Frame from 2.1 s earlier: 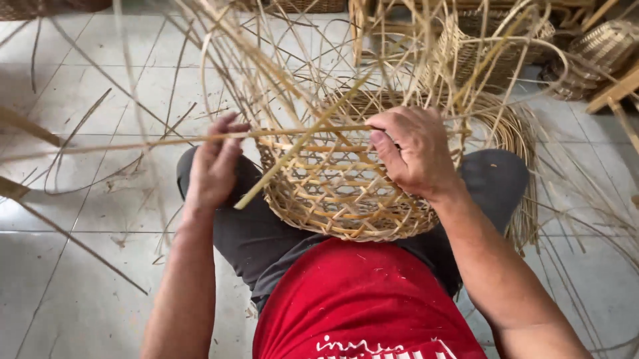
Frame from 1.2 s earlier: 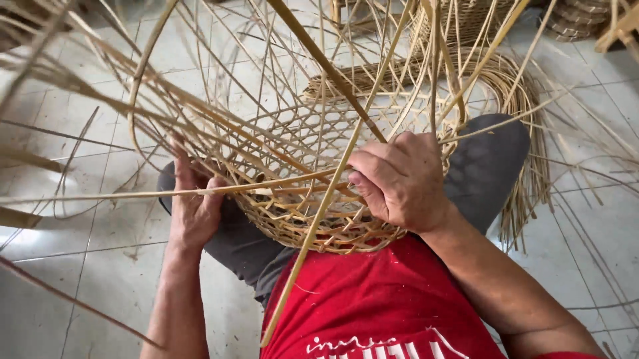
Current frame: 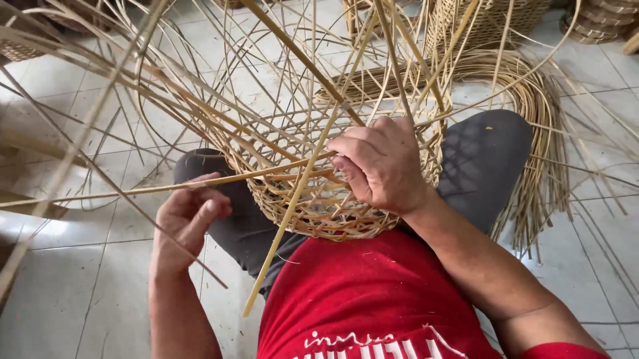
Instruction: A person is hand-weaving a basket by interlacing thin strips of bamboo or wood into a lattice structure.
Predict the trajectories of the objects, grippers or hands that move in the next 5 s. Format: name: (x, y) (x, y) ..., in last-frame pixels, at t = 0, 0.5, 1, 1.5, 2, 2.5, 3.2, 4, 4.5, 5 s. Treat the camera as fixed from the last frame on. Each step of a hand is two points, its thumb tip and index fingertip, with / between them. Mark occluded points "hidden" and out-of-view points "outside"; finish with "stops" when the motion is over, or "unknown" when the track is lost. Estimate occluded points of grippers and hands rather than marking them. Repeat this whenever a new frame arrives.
partly woven lattice basket with long loose strips: (329, 175) (346, 177) (342, 173) (347, 173) (345, 172) (349, 175) (343, 174) (346, 157) (355, 165) (352, 149)
left hand: (216, 203)/(214, 175) (270, 163)/(278, 146) (281, 128)/(270, 122) (301, 95)/(291, 70) (309, 94)/(314, 90) (241, 153)/(230, 162) (183, 186)/(219, 186) (193, 218)/(232, 200) (89, 239)/(104, 194) unknown
right hand: (333, 162)/(329, 144) (336, 155)/(336, 139) (341, 151)/(340, 140) (338, 150)/(336, 139) (340, 143)/(323, 139) (346, 147)/(318, 144) (348, 148)/(308, 147) (333, 109)/(296, 95) (360, 99)/(300, 92) (346, 83)/(297, 74)

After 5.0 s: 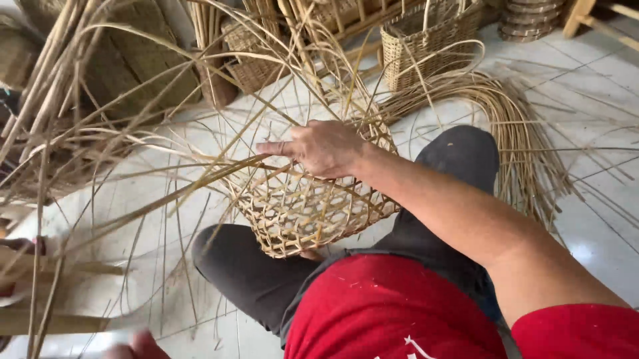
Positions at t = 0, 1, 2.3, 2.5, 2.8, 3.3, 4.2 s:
partly woven lattice basket with long loose strips: (315, 191) (315, 194) (327, 186) (318, 187) (302, 192) (293, 199) (303, 200)
right hand: (295, 144)/(253, 149) (287, 156)/(256, 166) (281, 145)/(260, 146) (285, 143)/(266, 149) (278, 150)/(260, 154) (275, 164)/(264, 162) (279, 174)/(275, 170)

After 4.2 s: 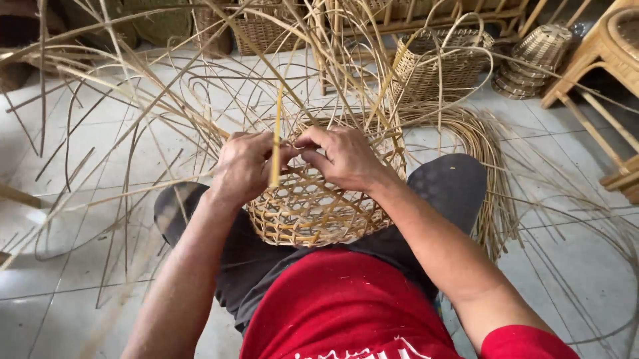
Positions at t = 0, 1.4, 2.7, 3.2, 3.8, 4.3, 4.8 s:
partly woven lattice basket with long loose strips: (319, 187) (336, 204) (332, 195) (333, 190) (329, 191) stops
left hand: (287, 142)/(277, 160) (339, 149)/(310, 177) (325, 134)/(308, 164) (323, 126)/(304, 150) (327, 133)/(303, 162) (328, 133)/(305, 158) (318, 131)/(302, 154)
right hand: (302, 153)/(298, 148) (344, 160)/(336, 136) (299, 66)/(309, 95) unknown

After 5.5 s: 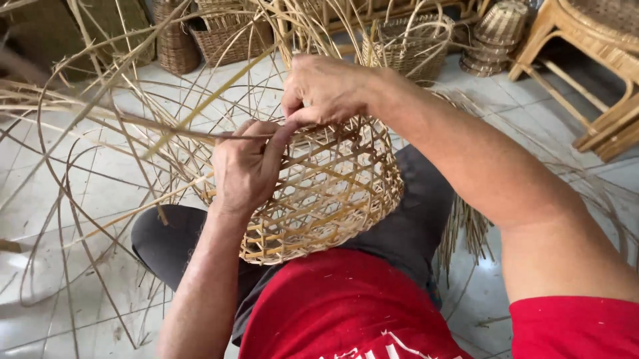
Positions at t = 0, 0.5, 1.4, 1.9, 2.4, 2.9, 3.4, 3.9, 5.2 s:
partly woven lattice basket with long loose strips: (315, 189) (312, 185) (306, 183) (313, 186) (317, 184) (305, 188) (309, 187) (317, 192) (296, 196)
left hand: (293, 127)/(284, 140) (261, 126)/(268, 130) (260, 120)/(268, 127) (257, 125)/(266, 132) (253, 126)/(258, 132) (256, 131)/(260, 138) (271, 136)/(270, 136) (318, 114)/(307, 123) (271, 140)/(269, 134)
right hand: (285, 130)/(306, 128) (286, 127)/(295, 110) (245, 14)/(251, 43) unknown

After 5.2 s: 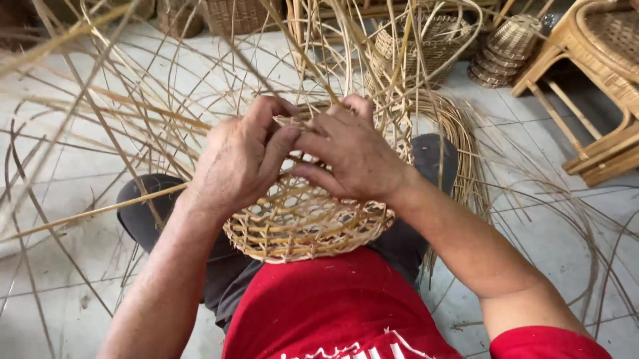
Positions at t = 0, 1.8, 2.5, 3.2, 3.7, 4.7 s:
partly woven lattice basket with long loose strips: (312, 191) (346, 177) (334, 183) (340, 182) (339, 184) (315, 186)
left hand: (296, 129)/(292, 121) (340, 123)/(329, 157) (311, 96)/(317, 108) (314, 142)/(318, 134) (331, 175)/(309, 139) (309, 165)/(300, 158)
right hand: (293, 175)/(293, 144) (389, 45)/(401, 60) (387, 79)/(388, 73) (385, 70)/(385, 65) (385, 77)/(384, 73) (395, 91)/(406, 84)

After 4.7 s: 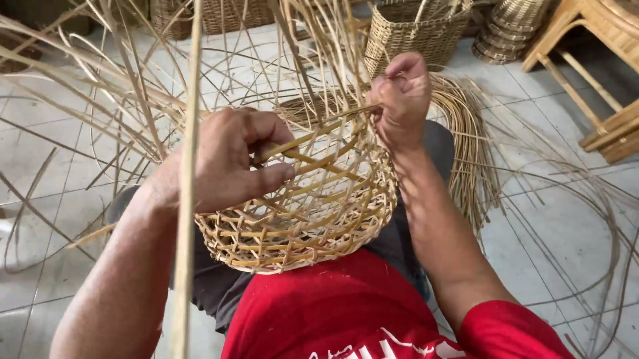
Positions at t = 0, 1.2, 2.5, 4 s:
left hand: (288, 173)/(278, 166) (263, 115)/(260, 106) (270, 173)/(274, 160) (224, 141)/(214, 115)
right hand: (380, 83)/(391, 75) (294, 163)/(291, 150) (322, 149)/(304, 124) (282, 173)/(272, 160)

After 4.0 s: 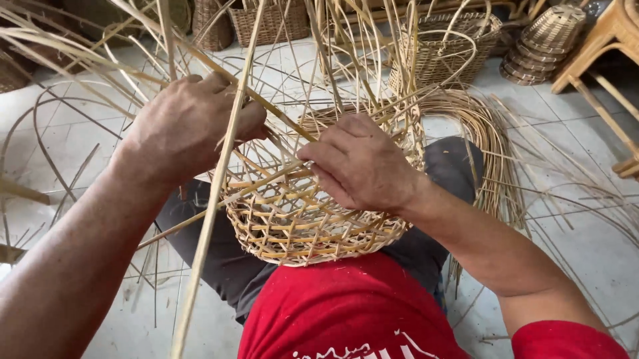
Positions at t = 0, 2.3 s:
partly woven lattice basket with long loose strips: (319, 191) (314, 169)
left hand: (261, 137)/(254, 113) (52, 156)/(64, 109)
right hand: (311, 168)/(303, 155) (274, 119)/(286, 128)

